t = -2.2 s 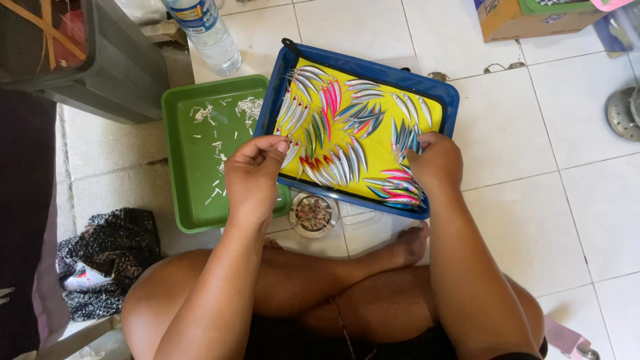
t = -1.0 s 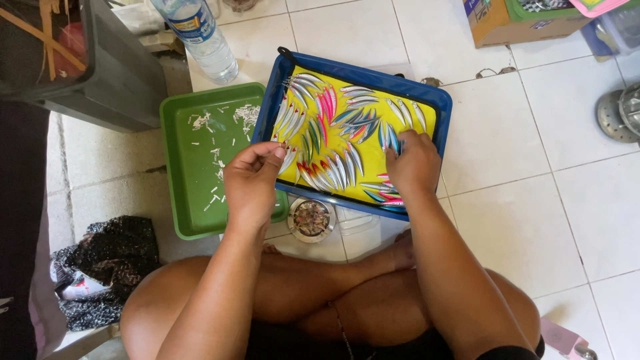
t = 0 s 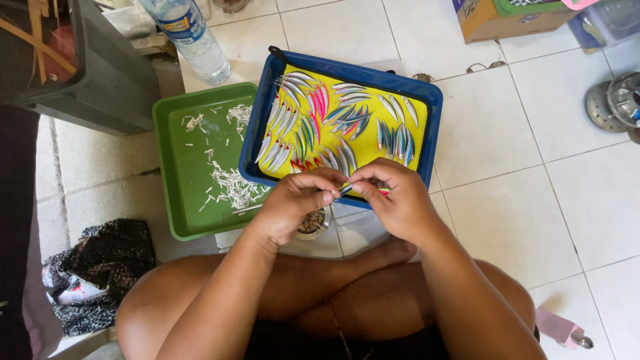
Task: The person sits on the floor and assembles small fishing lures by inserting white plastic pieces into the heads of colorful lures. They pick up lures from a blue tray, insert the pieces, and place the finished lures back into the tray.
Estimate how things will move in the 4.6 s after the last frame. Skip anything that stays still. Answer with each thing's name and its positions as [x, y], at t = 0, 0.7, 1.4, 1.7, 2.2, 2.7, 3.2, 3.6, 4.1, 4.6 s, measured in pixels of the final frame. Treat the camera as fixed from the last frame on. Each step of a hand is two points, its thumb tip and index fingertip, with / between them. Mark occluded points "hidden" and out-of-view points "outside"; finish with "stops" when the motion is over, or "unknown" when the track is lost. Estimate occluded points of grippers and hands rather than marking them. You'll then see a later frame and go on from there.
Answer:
blue, silver and pink fishing lure: [346, 188] [333, 174] [321, 161] [325, 170] [322, 167] [322, 166] [316, 169] [313, 169] [323, 170] [333, 182]
left hand: [335, 194]/[336, 191] [335, 179]/[338, 174] [325, 173]/[307, 152] [324, 173]/[323, 161] [323, 172]/[325, 162] [328, 175]/[328, 160] [328, 175]/[326, 162] [327, 176]/[326, 163] [320, 171]/[325, 160] [322, 182]/[319, 173]
right hand: [354, 181]/[350, 178] [342, 182]/[336, 184] [344, 174]/[346, 169] [338, 174]/[338, 170] [336, 173]/[334, 174] [339, 171]/[333, 171] [336, 173]/[329, 173] [332, 177]/[335, 172] [330, 176]/[335, 173] [337, 172]/[341, 169]

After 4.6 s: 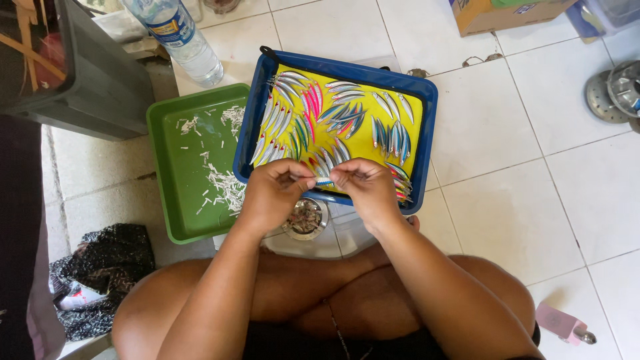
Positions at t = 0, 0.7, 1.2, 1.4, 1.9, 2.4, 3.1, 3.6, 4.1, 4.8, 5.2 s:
blue, silver and pink fishing lure: [324, 182] [369, 137] [377, 130] [382, 137] stops
small white plastic piece: hidden hidden hidden hidden hidden hidden hidden hidden hidden [212, 170] [204, 157]
left hand: [315, 182]/[312, 173] [309, 177]/[304, 166] [290, 167]/[283, 157] [291, 169]/[283, 159] [286, 167]/[280, 157] [308, 177]/[309, 156] [196, 150]/[194, 146] [241, 193]/[235, 196] [224, 183]/[216, 188] [217, 180]/[216, 181] [207, 167]/[208, 172]
right hand: [330, 172]/[334, 168] [382, 127]/[377, 120] [368, 140]/[374, 128] [371, 142]/[382, 129] [378, 138]/[382, 137] [375, 153]/[371, 145] [363, 174]/[361, 169] [355, 180]/[350, 176] [351, 183]/[347, 180] [348, 195]/[345, 190] [351, 206]/[347, 201]

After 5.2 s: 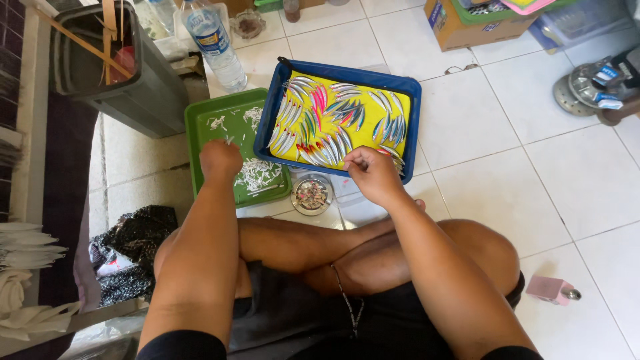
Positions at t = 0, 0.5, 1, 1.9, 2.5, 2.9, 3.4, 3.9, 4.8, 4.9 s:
blue, silver and pink fishing lure: hidden [299, 187] [303, 187] [293, 169] [295, 163] [294, 164] [287, 168] [271, 158] [289, 166] [291, 166]
small white plastic piece: [229, 141] hidden hidden hidden [308, 166] [309, 165] hidden hidden hidden hidden
left hand: [231, 150]/[231, 155] [319, 186]/[319, 176] [315, 189]/[313, 179] [316, 171]/[314, 167] [318, 170]/[316, 168] [318, 170]/[316, 169] [302, 171]/[303, 167] [293, 157]/[291, 151] [309, 171]/[306, 166] [310, 171]/[307, 167]
right hand: [348, 164]/[345, 161] [322, 190]/[316, 190] [322, 190]/[323, 185] [315, 177]/[316, 173] [314, 161]/[306, 161] [314, 160]/[307, 162] [313, 174]/[312, 171] [311, 193]/[307, 193] [313, 172]/[307, 173] [313, 175]/[308, 174]

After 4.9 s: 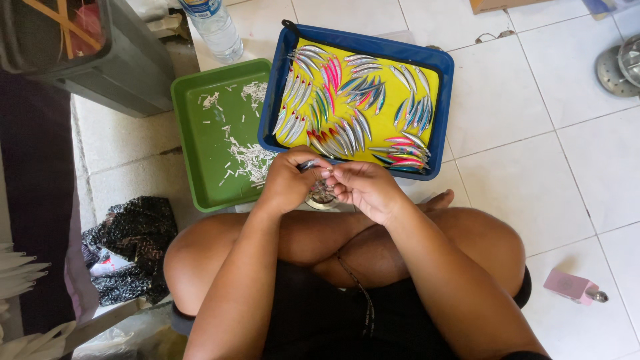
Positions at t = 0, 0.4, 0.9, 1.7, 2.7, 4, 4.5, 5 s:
blue, silver and pink fishing lure: [309, 164] [313, 159] [320, 156] [325, 158] [327, 156] [325, 164] [328, 168] [334, 163]
left hand: [333, 172]/[330, 167] [330, 163]/[335, 150] [320, 156]/[316, 143] [333, 163]/[328, 152] [331, 164]/[328, 147] [326, 162]/[331, 148] [328, 166]/[333, 153] [335, 164]/[334, 152]
right hand: [335, 173]/[328, 172] [334, 174]/[332, 170] [335, 164]/[337, 158] [340, 161]/[337, 162] [341, 161]/[337, 162] [333, 174]/[333, 169] [329, 176]/[333, 174] [338, 164]/[341, 169]

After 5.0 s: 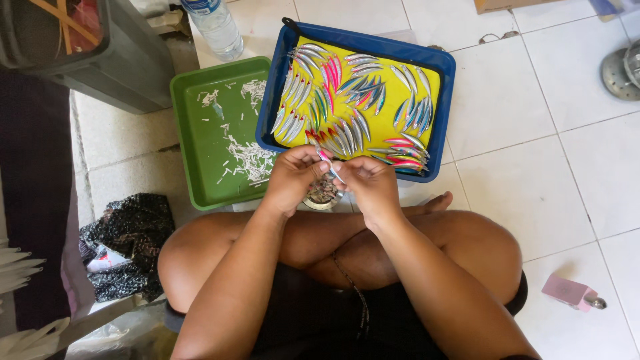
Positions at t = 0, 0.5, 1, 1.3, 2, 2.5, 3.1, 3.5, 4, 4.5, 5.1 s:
blue, silver and pink fishing lure: [329, 164] [348, 149] hidden hidden hidden hidden hidden hidden hidden hidden hidden
blue, silver and pink fishing lure: hidden hidden hidden hidden [386, 101] [394, 142] [376, 133] [369, 133] [358, 142] [333, 170] [335, 170]
left hand: [331, 164]/[330, 153] [341, 169]/[328, 155] [291, 150]/[291, 142] [237, 115]/[235, 105] [254, 163]/[251, 165] [260, 166]/[256, 168] [236, 158]/[233, 163] [242, 156]/[237, 161] [234, 125]/[239, 124] [335, 159]/[329, 155] [340, 160]/[339, 153]
right hand: [333, 164]/[336, 170] [357, 144]/[360, 138] [390, 97]/[392, 91] [403, 112]/[385, 111] [395, 93]/[387, 93] [397, 144]/[396, 137] [375, 136]/[375, 130] [372, 136]/[372, 129] [362, 144]/[365, 129] [336, 162]/[337, 154] [337, 160]/[338, 164]

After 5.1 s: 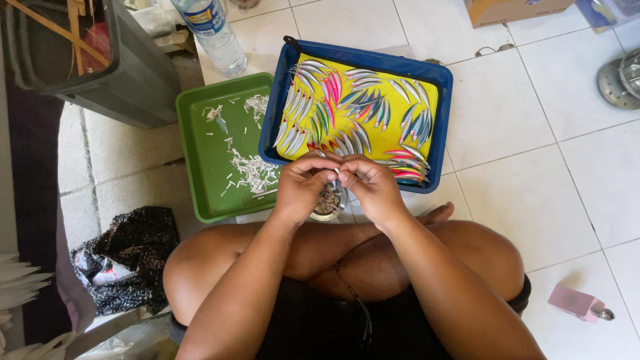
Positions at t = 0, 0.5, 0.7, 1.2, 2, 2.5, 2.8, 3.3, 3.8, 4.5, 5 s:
blue, silver and pink fishing lure: [336, 183] [335, 184] [334, 185] [321, 193] hidden hidden hidden hidden hidden hidden hidden
left hand: [341, 173]/[340, 166] [341, 171]/[339, 167] [341, 173]/[339, 169] [337, 174]/[335, 168] [322, 171]/[319, 165] [311, 167]/[307, 162] [315, 168]/[311, 164] [334, 182]/[331, 176] [315, 167]/[313, 163] [319, 171]/[315, 166] [333, 182]/[331, 177]
right hand: [338, 173]/[339, 177] [342, 170]/[340, 173] [341, 173]/[339, 175] [342, 168]/[328, 168] [337, 174]/[334, 176] [333, 205]/[322, 203] [324, 195]/[316, 188] [334, 182]/[330, 180] [336, 191]/[330, 190] [322, 187]/[316, 185] [332, 185]/[326, 180]

